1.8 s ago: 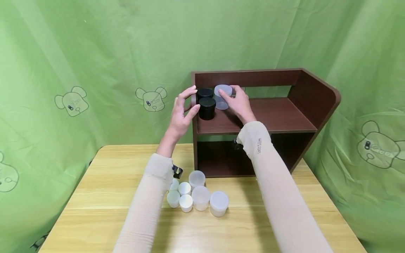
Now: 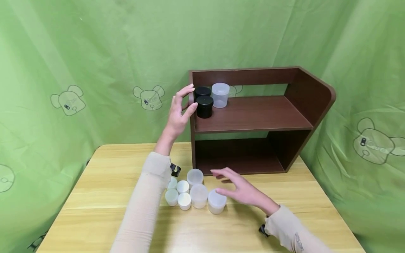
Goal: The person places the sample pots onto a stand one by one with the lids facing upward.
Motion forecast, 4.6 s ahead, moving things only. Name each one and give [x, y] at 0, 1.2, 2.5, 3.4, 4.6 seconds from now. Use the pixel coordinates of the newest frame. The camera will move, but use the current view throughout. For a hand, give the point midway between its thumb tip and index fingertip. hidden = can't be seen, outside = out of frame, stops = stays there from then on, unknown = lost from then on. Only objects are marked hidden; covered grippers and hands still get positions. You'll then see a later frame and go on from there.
translucent plastic sample pot: [217, 202] [218, 201] [222, 170] [232, 113] [226, 100]
right hand: [223, 179] [225, 196] [230, 165] [240, 107] [235, 95]

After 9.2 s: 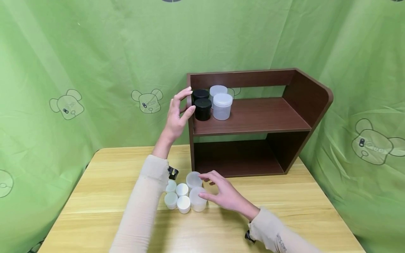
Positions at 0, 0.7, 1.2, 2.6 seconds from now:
translucent plastic sample pot: [198, 200] [198, 200] [199, 199] [204, 188]
right hand: [209, 184] [209, 191] [209, 194] [213, 184]

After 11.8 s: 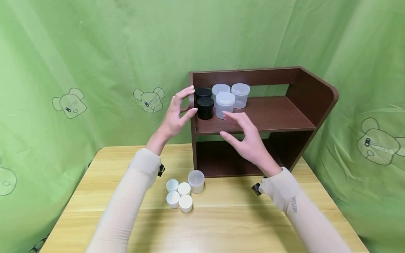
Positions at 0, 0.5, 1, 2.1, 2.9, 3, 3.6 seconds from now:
right hand: [232, 124] [217, 150] [211, 165] [208, 178] [208, 177] [209, 177] [212, 174]

